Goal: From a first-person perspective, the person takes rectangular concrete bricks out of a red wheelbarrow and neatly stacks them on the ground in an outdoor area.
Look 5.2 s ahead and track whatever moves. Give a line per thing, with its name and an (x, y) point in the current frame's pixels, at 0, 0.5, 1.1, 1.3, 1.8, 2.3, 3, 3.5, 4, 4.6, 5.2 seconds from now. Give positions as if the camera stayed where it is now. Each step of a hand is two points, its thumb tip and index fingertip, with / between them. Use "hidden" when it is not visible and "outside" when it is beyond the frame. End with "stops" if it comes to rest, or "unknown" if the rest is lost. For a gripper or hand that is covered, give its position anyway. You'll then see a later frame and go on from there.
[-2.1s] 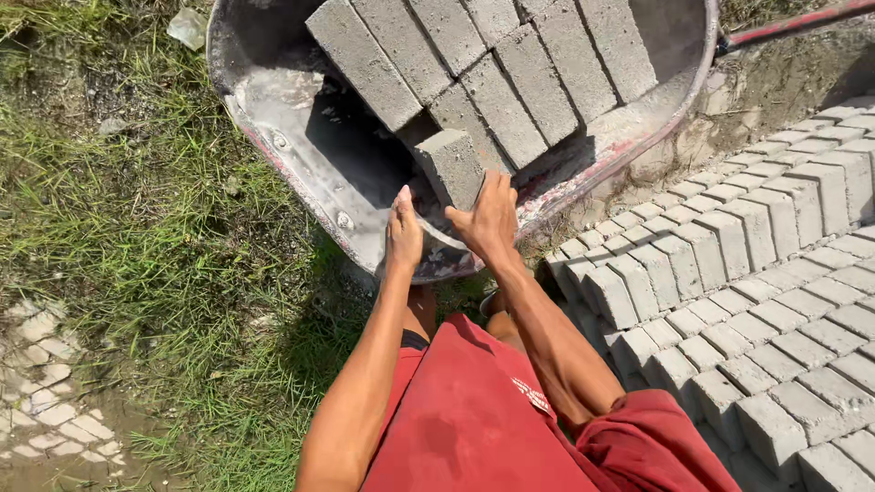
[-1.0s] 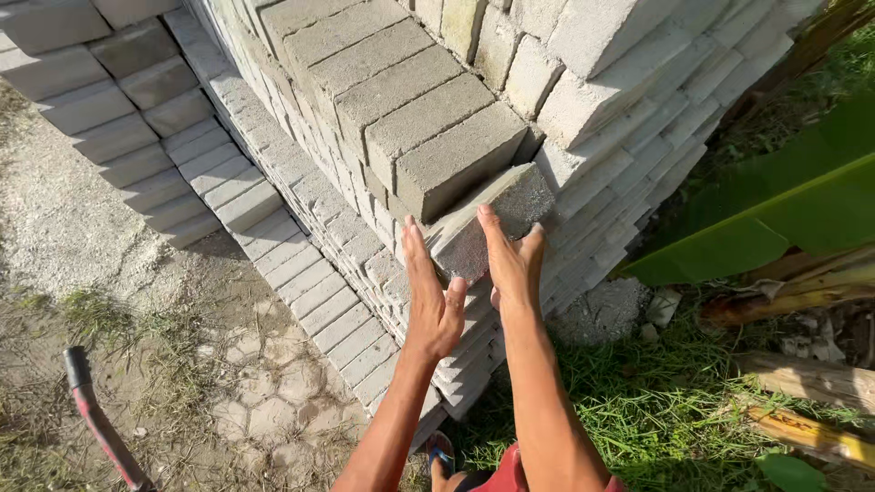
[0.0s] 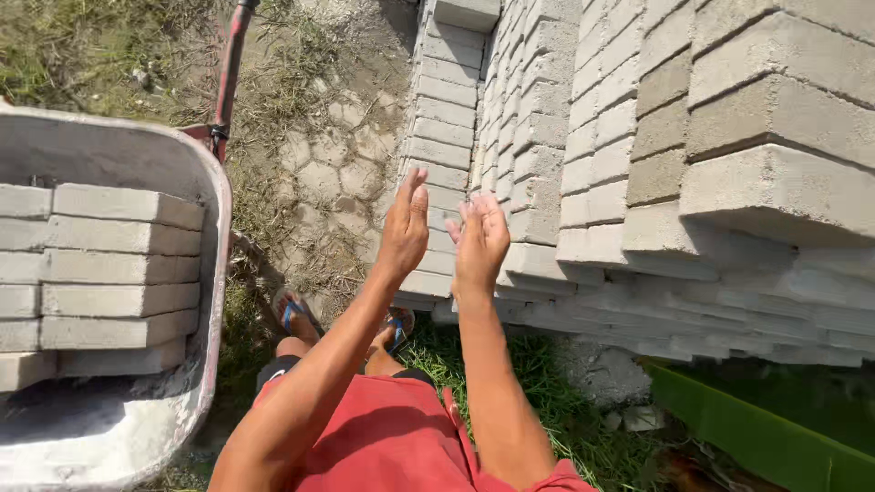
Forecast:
gray concrete brick: (22, 370) (22, 370) outside outside (171, 174) outside outside outside outside outside hidden
left hand: (424, 194)/(418, 168) (58, 337)/(58, 329) outside outside (103, 155)/(131, 165) outside outside outside outside outside outside
right hand: (471, 209)/(481, 196) (85, 317)/(91, 287) outside outside (97, 183)/(170, 151) outside outside outside outside outside outside

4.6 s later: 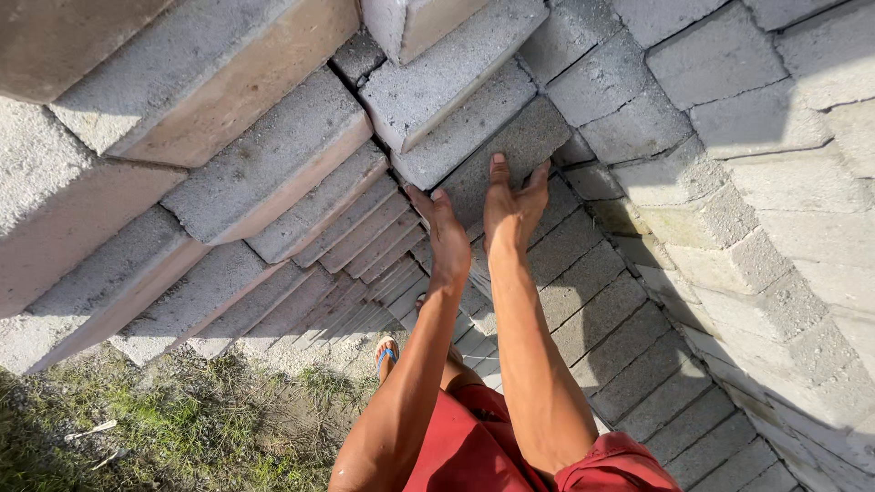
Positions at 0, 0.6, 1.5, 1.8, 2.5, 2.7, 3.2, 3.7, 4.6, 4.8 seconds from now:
left hand: (434, 192)/(408, 180) (565, 340)/(562, 325) outside outside outside outside outside outside outside outside/(485, 488)
right hand: (503, 154)/(549, 163) (598, 377)/(611, 355) outside outside outside outside outside outside outside outside

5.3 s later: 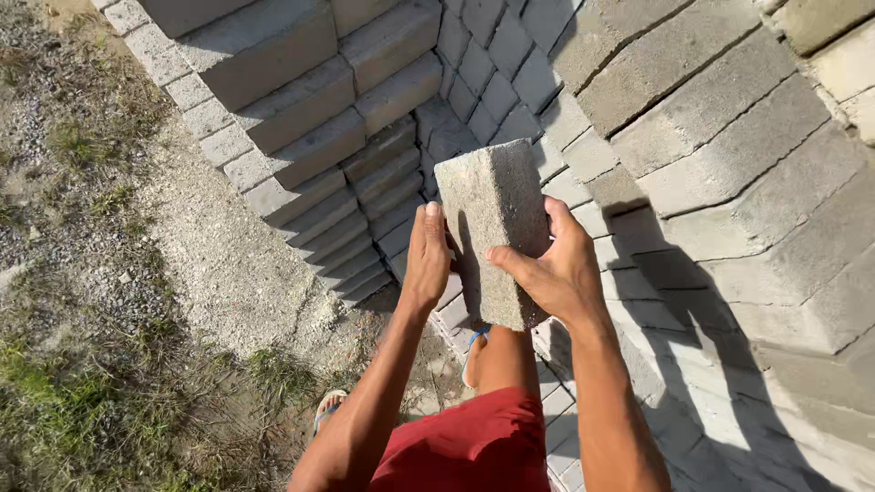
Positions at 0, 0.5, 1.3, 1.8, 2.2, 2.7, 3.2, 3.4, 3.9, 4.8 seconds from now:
gray concrete brick: (495, 232) outside outside outside stops
left hand: (435, 206)/(429, 206) outside outside (382, 74)/(348, 62) outside outside outside outside outside outside
right hand: (497, 252)/(524, 214) outside outside (465, 15)/(462, 22) (343, 474)/(331, 445) outside outside outside outside outside

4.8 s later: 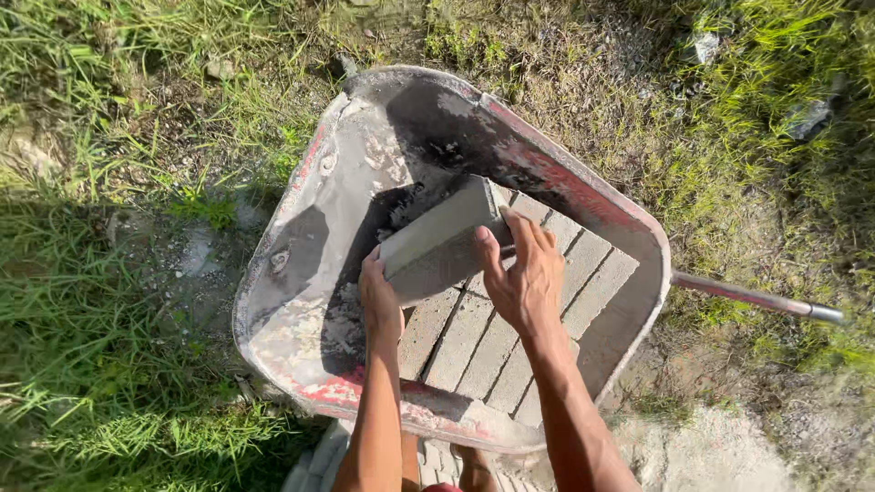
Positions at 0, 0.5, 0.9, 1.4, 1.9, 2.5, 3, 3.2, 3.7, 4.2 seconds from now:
gray concrete brick: (443, 242) outside outside outside outside outside outside outside hidden hidden
left hand: (388, 253)/(390, 236) outside/(632, 466) outside outside outside outside outside outside outside outside
right hand: (485, 227)/(499, 208) outside outside outside outside outside outside outside outside outside

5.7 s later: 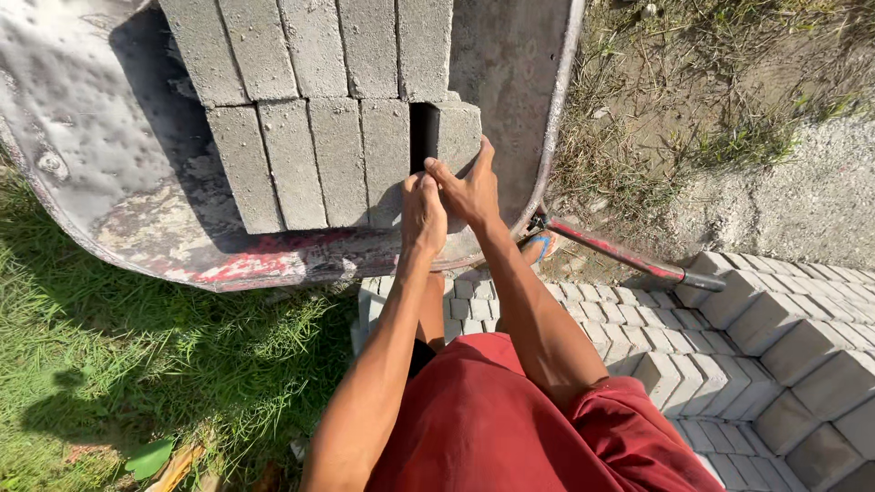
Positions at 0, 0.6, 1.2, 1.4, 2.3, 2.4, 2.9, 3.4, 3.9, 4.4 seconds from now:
gray concrete brick: (458, 148) (605, 289) outside outside outside outside outside outside outside outside
left hand: (430, 178)/(435, 168) (612, 271)/(588, 264) outside outside outside outside outside outside outside outside
right hand: (429, 163)/(480, 134) (654, 350)/(676, 321) outside outside outside outside outside outside outside outside

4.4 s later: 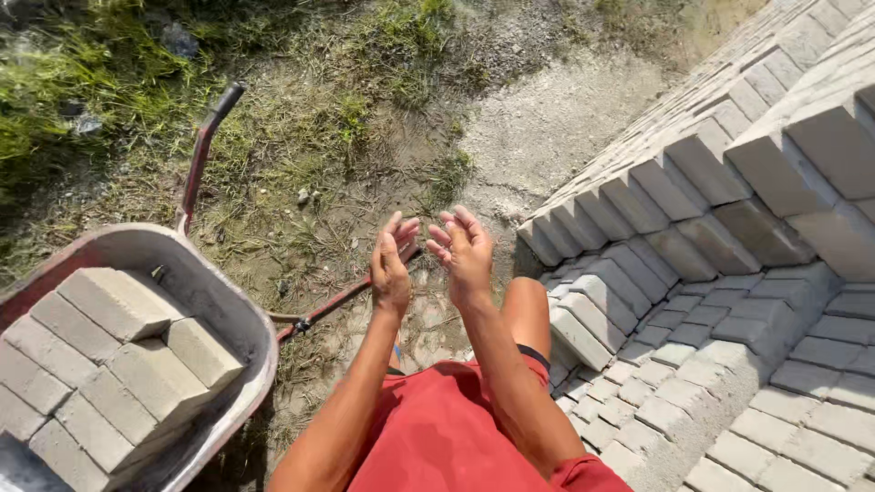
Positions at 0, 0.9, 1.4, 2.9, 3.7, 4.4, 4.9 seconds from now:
gray concrete brick: (116, 302) (116, 302) (102, 262) (507, 323) outside outside outside
left hand: (385, 234)/(399, 213) (67, 328)/(79, 323) (78, 283)/(88, 286) (508, 284)/(494, 305) outside outside outside
right hand: (449, 223)/(456, 210) (106, 277)/(121, 261) (73, 266)/(88, 245) (505, 302)/(530, 320) outside outside outside

